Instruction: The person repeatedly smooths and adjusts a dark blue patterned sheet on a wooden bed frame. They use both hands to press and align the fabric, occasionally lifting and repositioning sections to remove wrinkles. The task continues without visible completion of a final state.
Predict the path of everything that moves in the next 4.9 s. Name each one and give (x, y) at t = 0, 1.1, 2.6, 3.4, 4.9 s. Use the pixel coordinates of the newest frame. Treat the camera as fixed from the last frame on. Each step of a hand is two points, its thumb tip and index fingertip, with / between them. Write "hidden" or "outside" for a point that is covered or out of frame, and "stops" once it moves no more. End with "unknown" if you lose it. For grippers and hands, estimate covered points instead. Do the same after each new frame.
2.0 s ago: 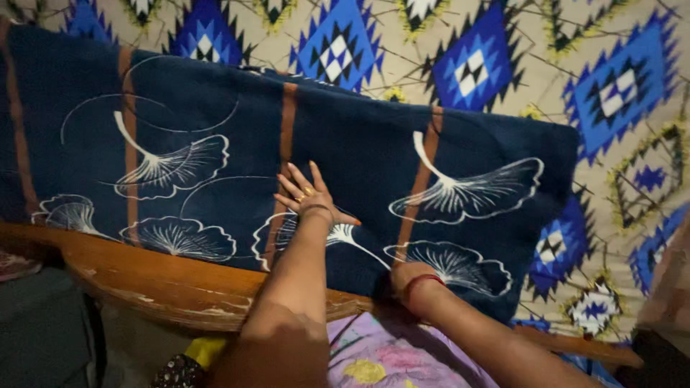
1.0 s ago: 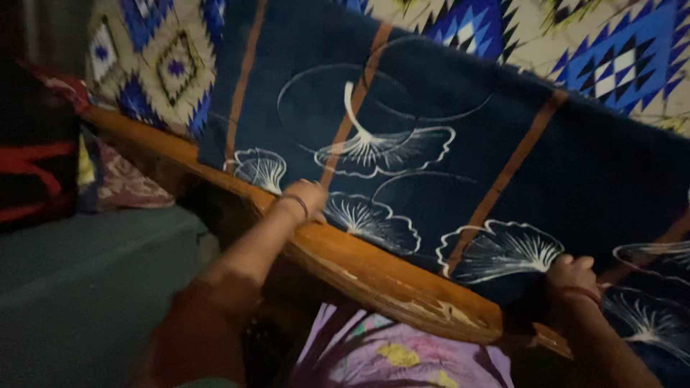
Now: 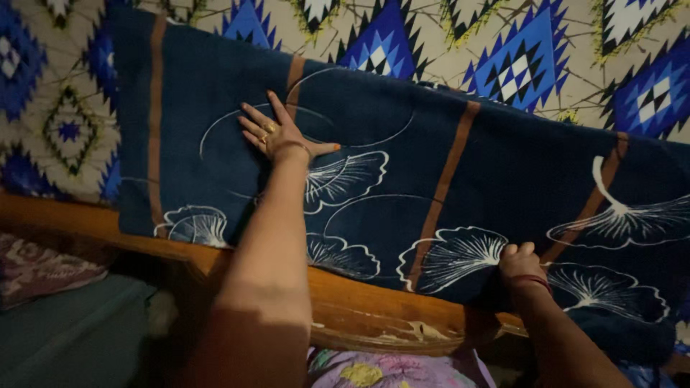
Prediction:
folded dark blue leaf-print blanket: (444, 194) (443, 167) (413, 168) (357, 156) (158, 68)
left hand: (342, 149)/(267, 93) (334, 152)/(260, 94) (324, 149)/(250, 99) (283, 107)/(279, 93) (219, 35)/outside
right hand: (507, 264)/(514, 254) (454, 90)/(464, 89) (414, 85)/(429, 52) (416, 95)/(434, 65) outside

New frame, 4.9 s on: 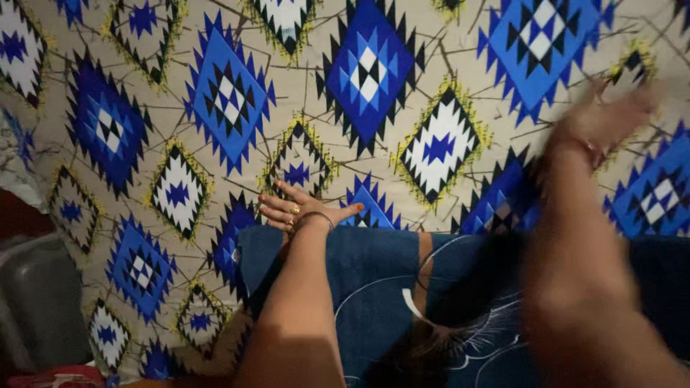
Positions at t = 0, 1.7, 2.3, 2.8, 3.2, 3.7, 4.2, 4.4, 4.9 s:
left hand: (359, 209)/(272, 182) (70, 214)/(12, 233) (31, 130)/outside (41, 66)/outside (74, 149)/(19, 146) (155, 300)/(115, 300) (159, 304)/(121, 303) (158, 310)/(119, 310) (164, 307)/(122, 310)
right hand: (575, 21)/outside (348, 181)/(367, 160) (351, 189)/(372, 167) (350, 193)/(371, 172) (343, 194)/(363, 172) (337, 179)/(353, 155) (241, 201)/(250, 176) (123, 286)/(120, 255) (308, 343)/(312, 298)

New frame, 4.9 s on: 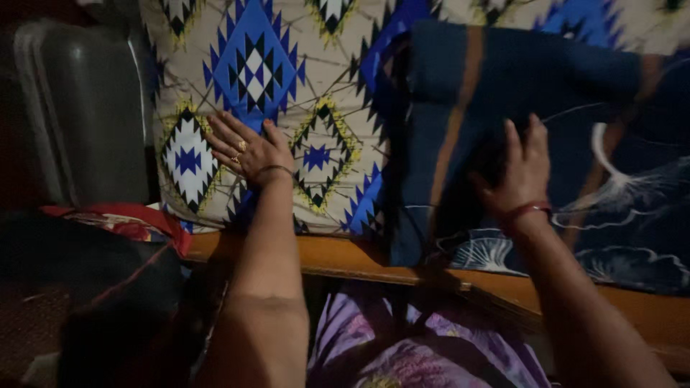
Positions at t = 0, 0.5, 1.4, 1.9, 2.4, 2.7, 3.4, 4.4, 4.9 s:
folded dark blue leaf-print blanket: (625, 178) (625, 178) (625, 178) (625, 178) outside outside outside outside outside
left hand: (270, 118)/(219, 109) (373, 213)/(358, 179) (221, 204)/(202, 205) (288, 208)/(226, 182) (440, 193)/(455, 138) (462, 218)/(477, 127) (462, 219)/(461, 123) outside outside
right hand: (468, 173)/(499, 115) (476, 226)/(518, 157) (481, 223)/(527, 154) (488, 218)/(534, 150) (473, 203)/(504, 146) (488, 213)/(511, 157) outside outside outside

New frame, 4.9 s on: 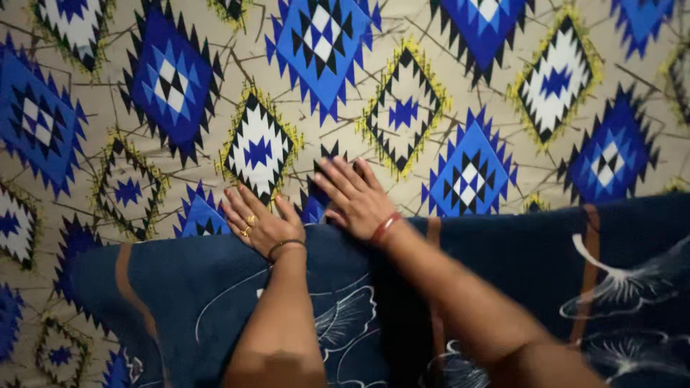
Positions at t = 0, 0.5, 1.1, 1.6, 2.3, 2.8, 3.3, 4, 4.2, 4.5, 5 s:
left hand: (278, 194)/(236, 184) (272, 199)/(232, 187) (270, 202)/(229, 189) (271, 202)/(232, 186) (280, 195)/(242, 179) (287, 195)/(249, 182) (311, 193)/(265, 193) (549, 208)/(457, 169) (542, 209)/(453, 168) (534, 208)/(454, 165) (526, 208)/(455, 164)
right hand: (335, 208)/(327, 168) (494, 100)/(518, 60) outside unknown

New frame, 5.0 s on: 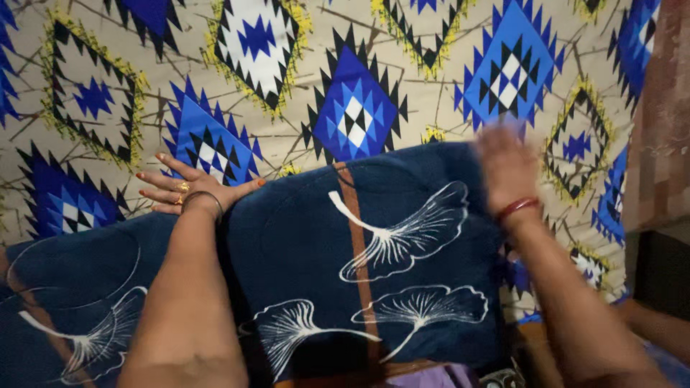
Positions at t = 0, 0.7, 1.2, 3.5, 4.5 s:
folded dark blue leaf-print blanket: (205, 296) (205, 296) (205, 296) (205, 296) (239, 289)
left hand: (258, 180)/(152, 152) (258, 178)/(150, 154) (258, 180)/(148, 154) (264, 168)/(154, 140) (229, 359)/(161, 348)
right hand: (499, 159)/(506, 137) (500, 238)/(535, 224) (498, 124)/(521, 98) (451, 160)/(478, 124) (450, 295)/(479, 288)

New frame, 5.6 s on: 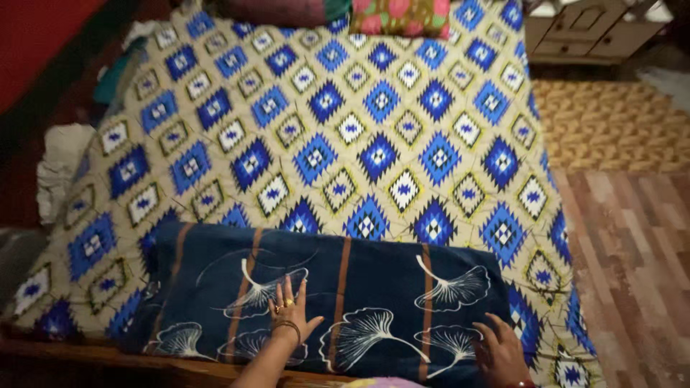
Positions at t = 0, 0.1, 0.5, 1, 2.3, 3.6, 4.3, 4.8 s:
left hand: (322, 320)/(302, 278) (318, 317)/(300, 275) (302, 309)/(278, 266) (273, 306)/(251, 265) (216, 126)/(203, 112) (161, 49)/(153, 33) (115, 14)/(107, 18) (114, 69)/(99, 58)
right hand: (477, 345)/(478, 323) (477, 340)/(476, 320) (473, 324)/(469, 305) (416, 295)/(411, 278) (323, 57)/(340, 49) (214, 108)/(231, 98) stops

